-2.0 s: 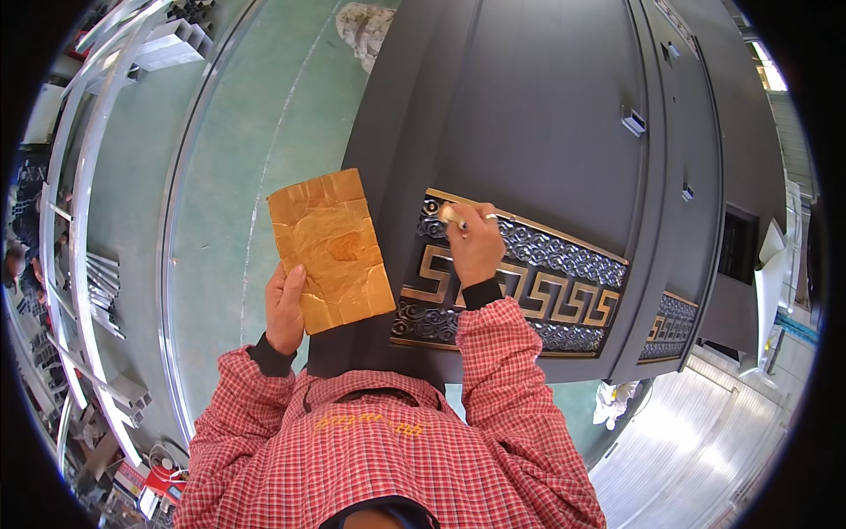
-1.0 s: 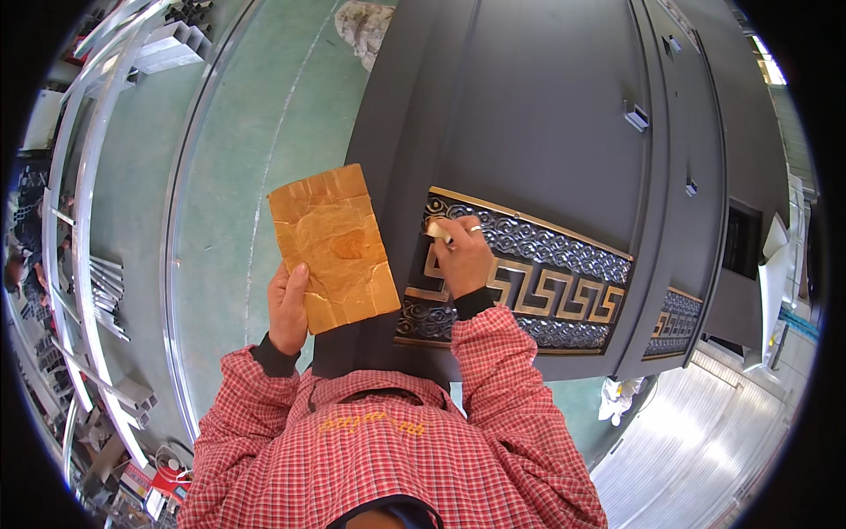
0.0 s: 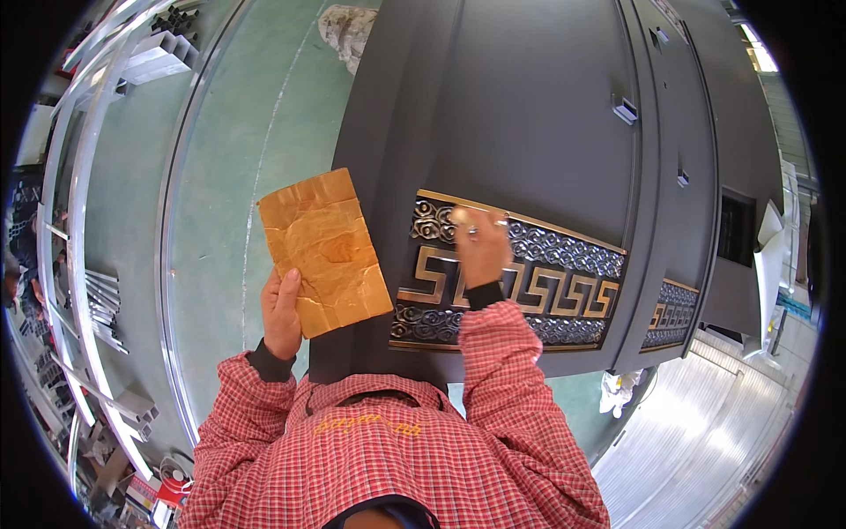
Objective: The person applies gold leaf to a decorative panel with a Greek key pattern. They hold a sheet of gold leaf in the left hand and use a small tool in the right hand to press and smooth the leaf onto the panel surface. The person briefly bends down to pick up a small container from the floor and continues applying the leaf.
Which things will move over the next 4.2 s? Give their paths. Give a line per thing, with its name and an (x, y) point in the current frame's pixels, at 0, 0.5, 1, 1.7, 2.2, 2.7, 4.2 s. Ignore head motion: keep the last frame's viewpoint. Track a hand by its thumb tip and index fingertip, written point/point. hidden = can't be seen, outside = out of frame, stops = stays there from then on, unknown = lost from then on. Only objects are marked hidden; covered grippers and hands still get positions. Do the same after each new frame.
gold-coated rectangular sheet: (323, 253) (323, 252) (320, 253) (317, 256) (314, 255) (314, 254) (362, 297)
small pale dabbing tool: (463, 218) (438, 232) (477, 242) (432, 217) (437, 221) (460, 240) (438, 299)
right hand: (464, 225)/(470, 214) (446, 238)/(446, 227) (475, 246)/(477, 236) (437, 224)/(437, 212) (435, 226)/(437, 215) (468, 243)/(470, 231) (436, 312)/(440, 291)

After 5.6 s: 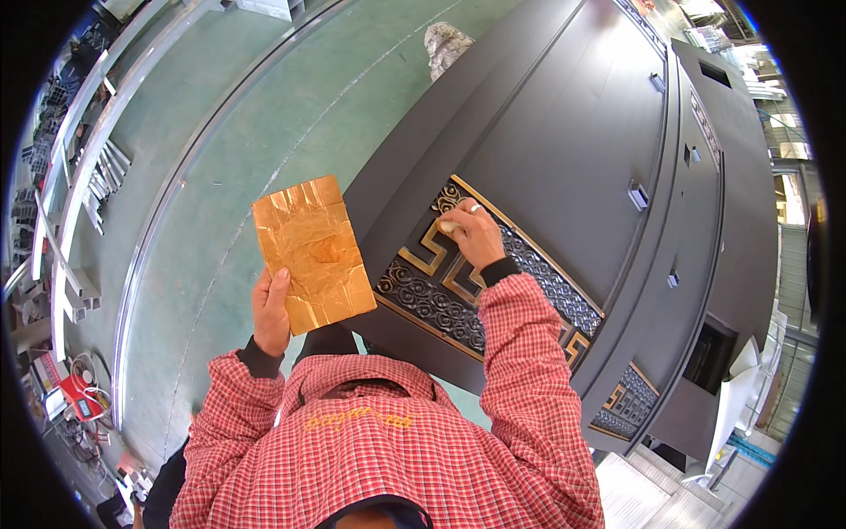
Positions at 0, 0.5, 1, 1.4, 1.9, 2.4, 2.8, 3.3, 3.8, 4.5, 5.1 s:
gold-coated rectangular sheet: (313, 254) (318, 258) (320, 258) (323, 256) (322, 256) (345, 256) (357, 251) (326, 229) (321, 222) (323, 221) (327, 219)
small pale dabbing tool: (447, 227) (463, 239) (480, 250) (448, 288) (461, 281) (461, 269) (419, 265) (444, 234) (430, 254) (452, 262) (437, 280)
left hand: (278, 271)/(291, 253) (285, 275)/(297, 257) (287, 275)/(300, 256) (291, 274)/(303, 254) (289, 273)/(302, 256) (309, 271)/(324, 252) (322, 261)/(337, 243) (292, 240)/(307, 225) (287, 232)/(303, 218) (290, 228)/(306, 217) (292, 224)/(308, 212)
right hand: (457, 227)/(448, 223) (475, 241)/(465, 235) (483, 249)/(476, 241) (455, 288)/(453, 278) (459, 286)/(459, 276) (456, 281)/(465, 265) (428, 270)/(426, 256) (440, 243)/(444, 233) (432, 254)/(435, 244) (448, 265)/(451, 253) (436, 279)/(442, 272)

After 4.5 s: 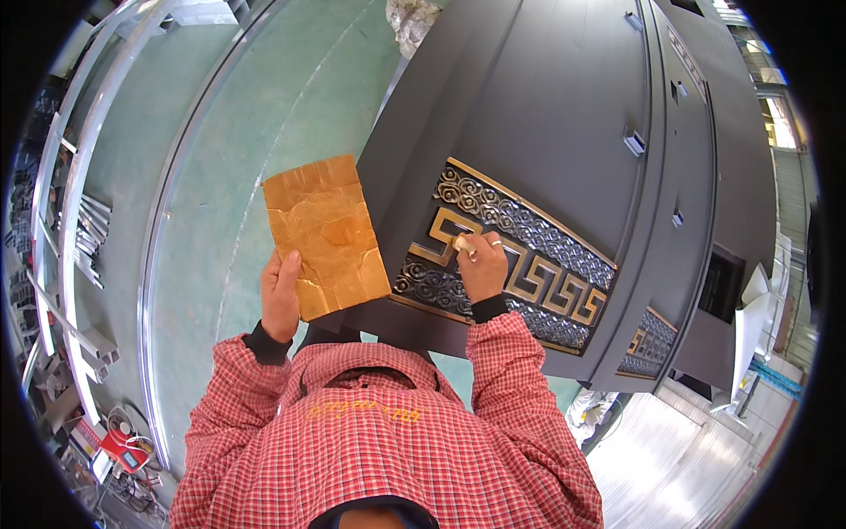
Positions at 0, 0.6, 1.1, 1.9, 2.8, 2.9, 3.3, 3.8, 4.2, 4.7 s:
gold-coated rectangular sheet: (325, 237) (330, 235) (329, 230) (329, 226) (337, 230) (341, 229) (367, 242) (373, 252) (343, 230) (348, 222)
small pale dabbing tool: (463, 245) (451, 265) (434, 258) (421, 255) (445, 262) (445, 265) (453, 281) (429, 290) (433, 262) (456, 271)
left hand: (293, 254)/(307, 236) (295, 250)/(308, 231) (294, 245)/(309, 226) (291, 234)/(307, 219) (300, 240)/(317, 224) (304, 237)/(320, 221) (329, 242)/(349, 231) (333, 247)/(351, 237) (305, 231)/(323, 218) (312, 226)/(330, 215)
right hand: (460, 249)/(461, 236) (450, 264)/(455, 256) (432, 265)/(437, 253) (430, 265)/(431, 253) (447, 267)/(450, 258) (449, 270)/(450, 261) (450, 293)/(462, 275) (437, 296)/(444, 282) (436, 270)/(442, 260) (446, 274)/(452, 263)

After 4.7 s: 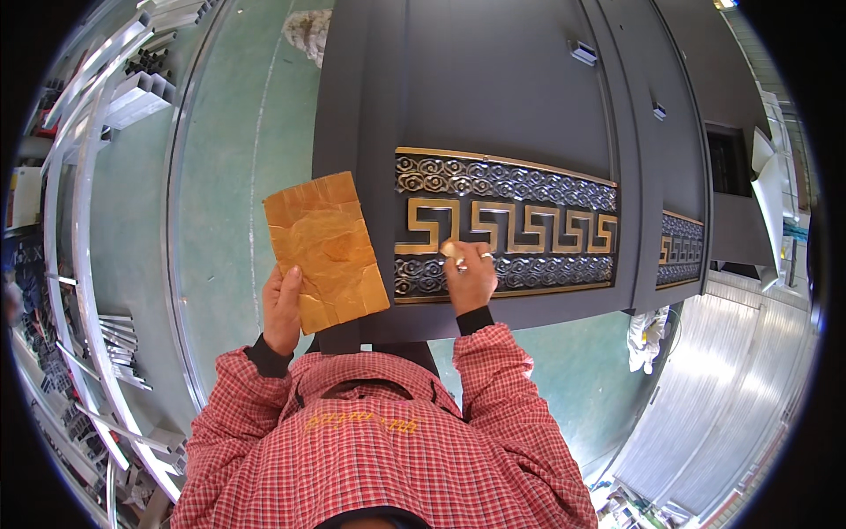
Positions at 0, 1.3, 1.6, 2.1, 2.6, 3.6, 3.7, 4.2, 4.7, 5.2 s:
gold-coated rectangular sheet: (325, 251) (347, 245) (356, 248) (388, 253) (410, 263) (377, 248) (383, 248) (388, 248) (405, 256) (427, 268)
small pale dabbing tool: (452, 251) (463, 253) (479, 250) (475, 255) (457, 270) (498, 255) (474, 252) (497, 252) (511, 250) (479, 280)
left hand: (293, 269)/(307, 251) (313, 261)/(326, 242) (322, 262)/(334, 243) (353, 264)/(366, 248) (373, 270)/(386, 255) (345, 258)/(357, 242) (348, 257)/(360, 242) (356, 259)/(367, 244) (374, 267)/(384, 251) (396, 277)/(408, 260)
right hand: (444, 259)/(445, 246) (463, 258)/(463, 247) (476, 256)/(476, 246) (478, 266)/(483, 248) (467, 275)/(470, 260) (489, 258)/(491, 247) (481, 258)/(483, 247) (493, 258)/(496, 246) (507, 254)/(510, 244) (477, 288)/(480, 274)

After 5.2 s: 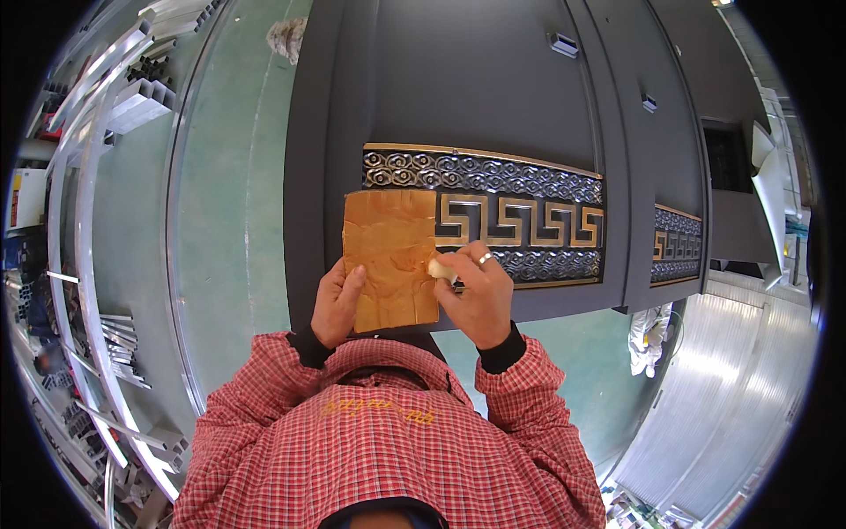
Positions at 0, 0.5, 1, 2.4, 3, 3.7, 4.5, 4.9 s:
gold-coated rectangular sheet: (391, 259) (360, 243) (369, 235) (376, 236) (367, 233) (351, 230) (360, 230) (377, 229)
small pale dabbing tool: (440, 270) (477, 228) (473, 226) (460, 228) (460, 204) (453, 233) (476, 204) (495, 203)
left hand: (360, 268)/(373, 252) (330, 254)/(342, 238) (338, 247)/(350, 231) (346, 248)/(359, 234) (337, 244)/(349, 231) (323, 243)/(334, 228) (332, 243)/(344, 229) (347, 241)/(358, 227)
right hand: (439, 278)/(439, 263) (479, 235)/(479, 222) (472, 236)/(473, 227) (461, 235)/(462, 219) (463, 209)/(463, 201) (452, 232)/(452, 224) (473, 210)/(473, 201) (494, 210)/(494, 199)

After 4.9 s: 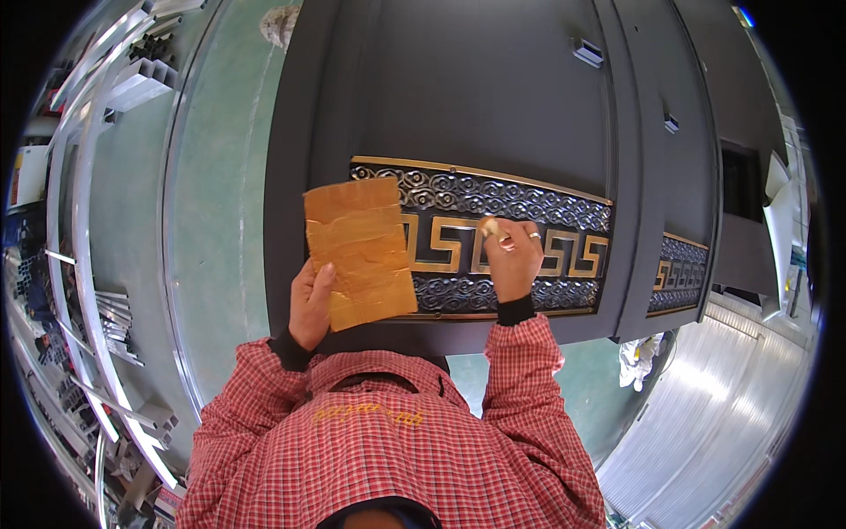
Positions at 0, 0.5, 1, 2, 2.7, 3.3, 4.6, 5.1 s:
gold-coated rectangular sheet: (361, 253) (377, 256) (363, 254) (385, 254) (361, 252) (337, 263) (334, 272) (390, 294)
small pale dabbing tool: (493, 229) (470, 247) (493, 230) (471, 232) (485, 228) (479, 262) (487, 270) (454, 311)
left hand: (328, 265)/(342, 248) (346, 268)/(360, 251) (333, 265)/(344, 247) (354, 264)/(366, 248) (331, 270)/(341, 251) (308, 283)/(317, 264) (305, 292)/(313, 270) (358, 309)/(368, 285)
right hand: (491, 236)/(492, 224) (468, 252)/(470, 239) (484, 231)/(487, 223) (471, 242)/(474, 226) (486, 237)/(487, 225) (482, 260)/(482, 252) (483, 281)/(490, 265) (452, 315)/(451, 304)

